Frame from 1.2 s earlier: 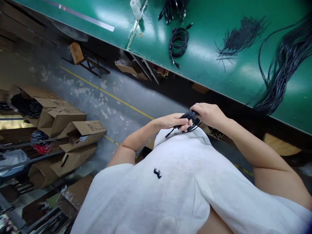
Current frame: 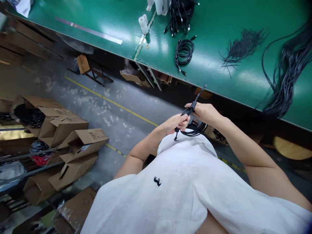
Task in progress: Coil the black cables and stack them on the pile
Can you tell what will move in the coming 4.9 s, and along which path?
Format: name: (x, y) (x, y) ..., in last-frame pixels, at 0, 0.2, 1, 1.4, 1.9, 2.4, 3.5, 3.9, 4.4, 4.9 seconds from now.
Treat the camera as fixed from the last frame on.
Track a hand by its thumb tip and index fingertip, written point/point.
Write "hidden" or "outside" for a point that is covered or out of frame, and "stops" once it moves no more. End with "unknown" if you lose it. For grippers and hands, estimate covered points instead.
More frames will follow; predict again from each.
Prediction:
black USB cable: (192, 122) (193, 120) (230, 55) (243, 39) (242, 41) (239, 63) (200, 90) (203, 88) (206, 70) (210, 65)
black twist tie: hidden hidden hidden (248, 57) (255, 55) (221, 79) hidden hidden hidden hidden
left hand: (189, 111)/(187, 120) (187, 109)/(189, 120) (201, 74)/(194, 89) (206, 67)/(201, 83) (212, 64)/(210, 80) (233, 64)/(222, 79) (207, 83)/(204, 85) (212, 82)/(209, 82) (204, 79)/(203, 78) (202, 81)/(200, 78)
right hand: (191, 111)/(187, 108) (192, 113)/(187, 109) (234, 74)/(232, 77) (250, 58)/(249, 61) (253, 58)/(252, 60) (216, 78)/(218, 83) (202, 88)/(199, 89) (204, 84)/(203, 89) (204, 76)/(203, 79) (205, 75)/(204, 81)

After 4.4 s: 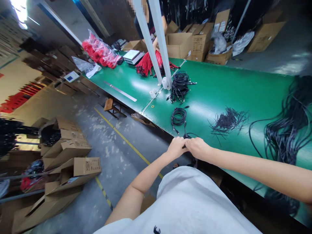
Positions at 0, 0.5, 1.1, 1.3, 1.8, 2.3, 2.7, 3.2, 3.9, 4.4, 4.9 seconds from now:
black USB cable: (189, 144) (192, 141) (188, 138) (190, 137) (197, 137) (203, 136) (198, 124) (180, 118) stops
black twist tie: hidden hidden hidden (196, 141) (205, 149) hidden hidden hidden hidden hidden hidden
left hand: (190, 148)/(190, 146) (189, 149)/(188, 145) (193, 141)/(193, 142) (200, 144)/(198, 139) (210, 150)/(209, 150) (189, 132)/(192, 139) (195, 128)/(191, 130) (174, 119)/(174, 122) (167, 118)/(172, 116) (188, 158)/(192, 161) (200, 186)/(205, 192)
right hand: (190, 146)/(190, 147) (190, 146)/(190, 149) (197, 142)/(196, 144) (200, 141)/(199, 143) (205, 151)/(210, 154) (199, 151)/(201, 161) (207, 144)/(208, 151) (200, 149)/(199, 155) (196, 163)/(193, 166) (235, 188)/(233, 194) (248, 195)/(243, 195)

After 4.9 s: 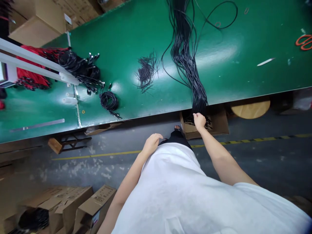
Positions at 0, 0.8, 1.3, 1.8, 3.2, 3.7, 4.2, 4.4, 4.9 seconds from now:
black USB cable: (195, 112) (215, 90) (245, 59) (162, 148) (121, 146) (136, 155) (110, 159) (128, 161) (138, 153)

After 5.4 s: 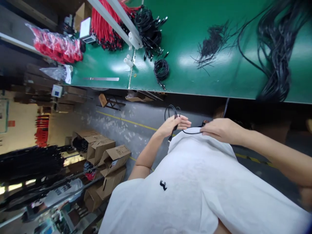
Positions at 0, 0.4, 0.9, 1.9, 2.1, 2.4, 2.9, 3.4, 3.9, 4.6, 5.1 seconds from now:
black USB cable: (175, 120) (191, 125) (159, 120) (173, 120) (168, 120) (194, 124) (166, 116) (186, 125) (173, 121) (196, 129) (190, 130)
left hand: (182, 115)/(186, 119) (185, 116)/(187, 126) (145, 110)/(148, 103) (157, 111)/(166, 116) (166, 110)/(172, 111) (199, 132)/(203, 137) (166, 109)/(170, 105) (176, 119)/(182, 124) (171, 114)/(175, 112) (197, 148)/(204, 143) (191, 135)/(195, 137)
right hand: (202, 136)/(200, 134) (219, 108)/(217, 110) (223, 136)/(217, 134) (240, 112)/(238, 115) (224, 138)/(223, 141) (202, 124)/(203, 128) (222, 136)/(223, 140) (232, 103)/(232, 106) (241, 116)/(240, 116) (222, 119)/(217, 113) (192, 119)/(189, 122)

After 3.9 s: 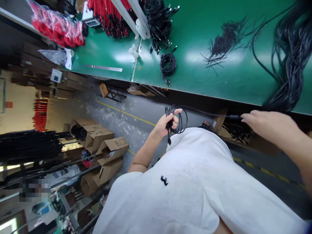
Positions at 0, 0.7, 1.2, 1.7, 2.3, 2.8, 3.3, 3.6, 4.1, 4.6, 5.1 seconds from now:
black USB cable: (176, 120) (199, 130) (193, 130) (189, 110) (196, 122) (197, 112) (190, 101) (195, 120) (194, 124) (190, 109) (190, 120)
left hand: (174, 112)/(179, 111) (198, 150)/(205, 145) (194, 137)/(197, 138) (188, 110)/(190, 111) (189, 120)/(197, 123) (191, 112)/(197, 114) (189, 103)/(192, 110) (191, 110)/(191, 120) (191, 115)/(194, 122) (191, 108)/(189, 117) (184, 113)/(184, 125)
right hand: (245, 121)/(245, 120) (227, 123)/(222, 116) (195, 120)/(192, 122) (191, 108)/(196, 115) (200, 107)/(192, 104) (199, 99)/(199, 98) (189, 104)/(193, 110) (193, 108)/(191, 103) (194, 110)/(189, 112) (190, 109)/(192, 114) (190, 110)/(189, 105)

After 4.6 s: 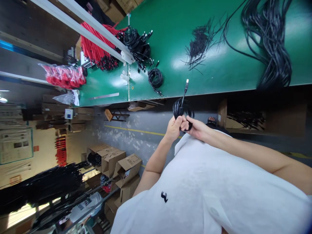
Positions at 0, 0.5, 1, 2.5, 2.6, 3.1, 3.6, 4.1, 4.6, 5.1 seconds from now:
black USB cable: (183, 113) (185, 123) (188, 135) (190, 133) (192, 134) (189, 133) (183, 129) (184, 120) (187, 127) (180, 115)
left hand: (181, 112)/(183, 121) (177, 119)/(181, 130) (177, 127)/(181, 133) (188, 129)/(191, 134) (190, 129)/(192, 135) (192, 129)/(189, 135) (168, 122)/(173, 129) (173, 120)/(176, 128) (178, 123)/(181, 126) (167, 113)/(173, 119)
right hand: (184, 112)/(187, 116) (183, 114)/(181, 109) (188, 125)/(182, 119) (192, 126)/(188, 128) (190, 129)/(187, 131) (187, 132)/(184, 133) (186, 122)/(186, 120) (184, 111)/(182, 104) (185, 114)/(177, 112) (181, 109)/(184, 109)

